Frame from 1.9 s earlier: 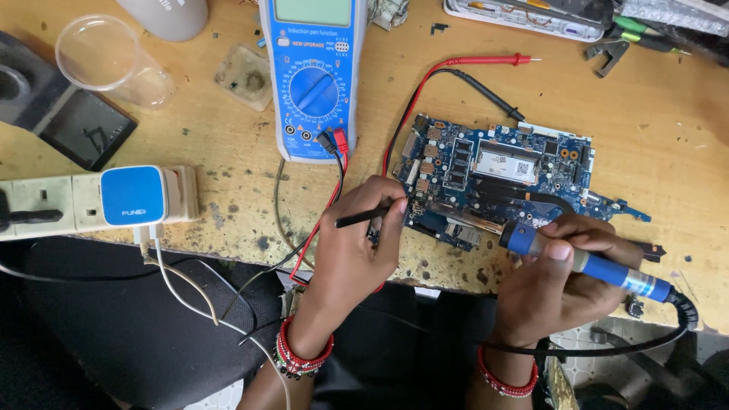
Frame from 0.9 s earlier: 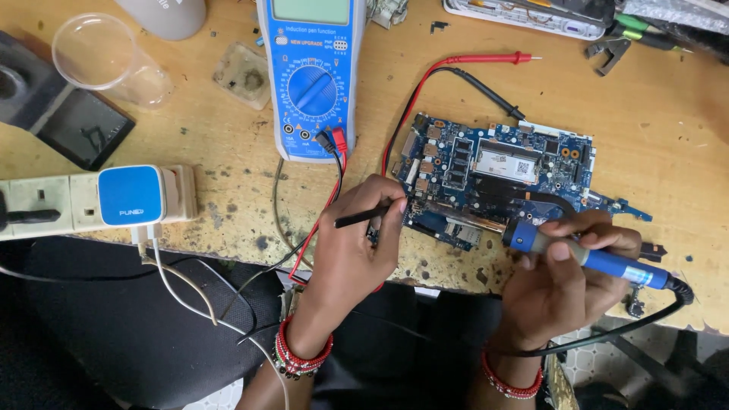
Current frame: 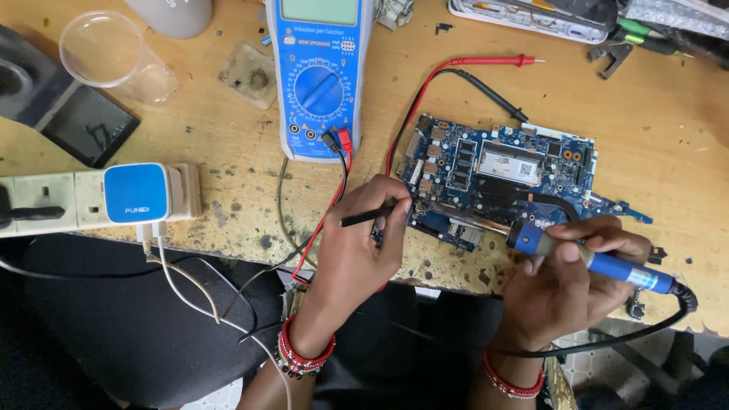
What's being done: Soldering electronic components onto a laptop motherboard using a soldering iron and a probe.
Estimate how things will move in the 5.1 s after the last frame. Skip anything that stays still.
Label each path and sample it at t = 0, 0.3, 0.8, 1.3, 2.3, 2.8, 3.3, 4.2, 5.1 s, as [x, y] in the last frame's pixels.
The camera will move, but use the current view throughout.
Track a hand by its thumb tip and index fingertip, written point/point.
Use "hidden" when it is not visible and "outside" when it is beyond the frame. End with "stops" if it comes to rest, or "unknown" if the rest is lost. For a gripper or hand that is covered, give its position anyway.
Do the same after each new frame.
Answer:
blue soldering iron: [548, 245] [549, 242] [553, 240] [555, 241] [566, 246] [592, 263] [597, 259] [550, 249] [546, 255]
black tweezers: [378, 212] [378, 211] [377, 208] [375, 206] [375, 209] hidden hidden [366, 213] [369, 224]
left hand: [404, 201]/[403, 212] [405, 201]/[404, 212] [406, 201]/[408, 208] [406, 200]/[408, 197] [398, 201]/[410, 205] [368, 241]/[387, 173] [378, 212]/[377, 246] [374, 214]/[374, 211] [391, 220]/[384, 218]
right hand: [567, 242]/[595, 247] [567, 239]/[591, 243] [572, 236]/[592, 241] [575, 234]/[594, 241] [582, 239]/[603, 247] [599, 251]/[621, 255] [611, 243]/[621, 250] [568, 241]/[595, 252] [568, 247]/[589, 256]

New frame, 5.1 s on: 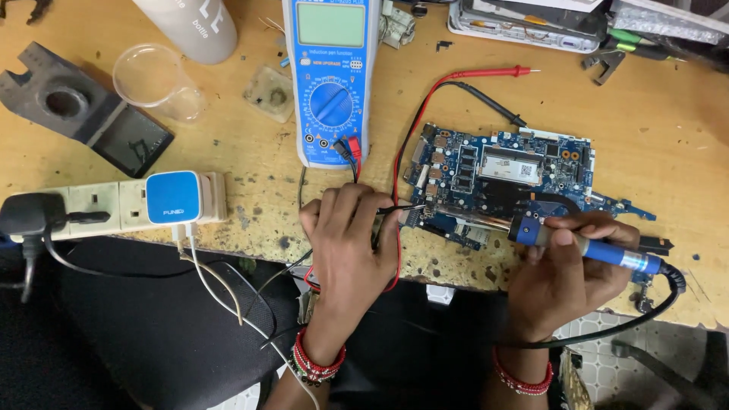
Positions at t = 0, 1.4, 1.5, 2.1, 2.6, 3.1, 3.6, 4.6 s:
blue soldering iron: [546, 237] [545, 234] [546, 235] [546, 233] [561, 238] [572, 243] [558, 239] [552, 243]
black tweezers: [378, 212] [379, 210] [380, 210] [375, 205] [386, 204] [404, 203] [386, 207] [378, 205]
left hand: [398, 208]/[392, 205] [399, 205]/[402, 205] [401, 205]/[402, 203] [405, 200]/[408, 200] [406, 207]/[419, 211] [427, 203]/[426, 202] [416, 207]/[420, 212] [405, 203]/[407, 207]
right hand: [565, 227]/[586, 236] [560, 226]/[585, 236] [562, 227]/[585, 236] [564, 224]/[586, 234] [568, 228]/[591, 235] [581, 230]/[601, 241] [570, 234]/[595, 242] [580, 234]/[595, 241]

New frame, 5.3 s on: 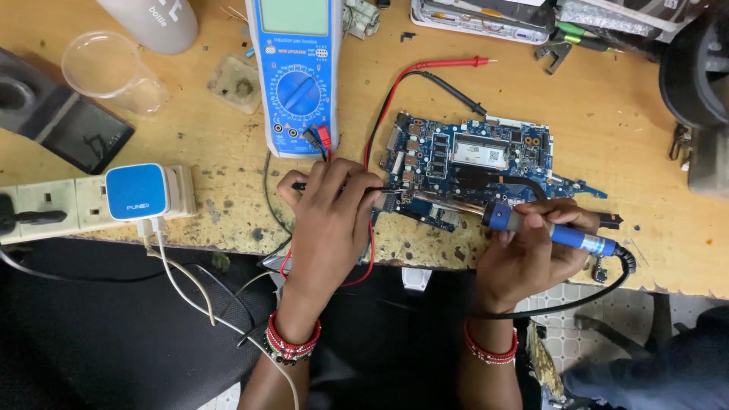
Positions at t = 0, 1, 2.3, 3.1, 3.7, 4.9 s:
right hand: [536, 213]/[553, 220] [534, 216]/[551, 221] [532, 218]/[548, 224] [531, 222]/[552, 226] [530, 222]/[551, 226] [531, 228]/[553, 234]

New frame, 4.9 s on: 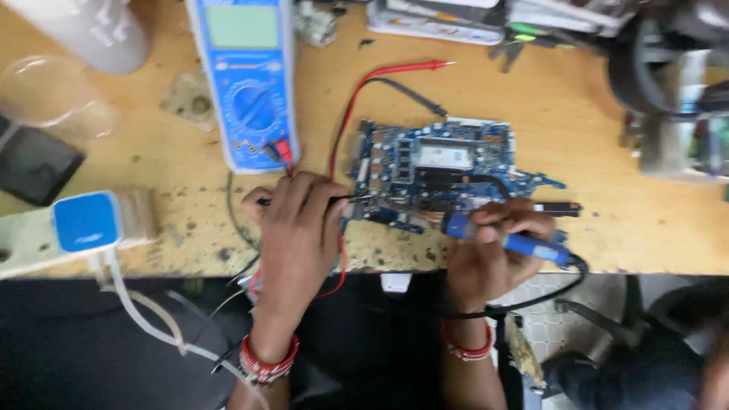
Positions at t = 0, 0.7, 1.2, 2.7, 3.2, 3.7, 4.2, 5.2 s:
blue soldering iron: [474, 230] [512, 245] [501, 250] [488, 234] [470, 231] stops
black tweezers: [319, 199] [318, 199] [317, 199] [310, 214] stops
right hand: [490, 226]/[511, 230] [519, 229]/[525, 237] [514, 241]/[513, 247] [500, 245]/[515, 227] [483, 238]/[496, 226] [480, 238]/[494, 227] [481, 236]/[496, 229] [485, 236]/[500, 233]

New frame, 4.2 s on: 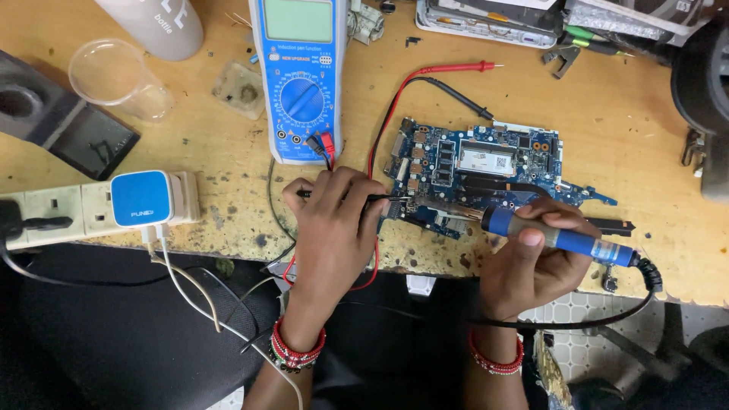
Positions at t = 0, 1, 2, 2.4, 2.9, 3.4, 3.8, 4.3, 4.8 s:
blue soldering iron: [519, 227] [521, 228] [523, 233] [518, 231] [516, 230] [516, 229] [548, 239] [526, 232] [521, 229]
right hand: [534, 231]/[549, 226] [536, 233]/[552, 231] [540, 241]/[553, 238] [533, 238]/[548, 235] [533, 236]/[550, 233] [533, 235]/[549, 231] [571, 245]/[582, 242] [547, 236]/[558, 231] [543, 236]/[553, 231]

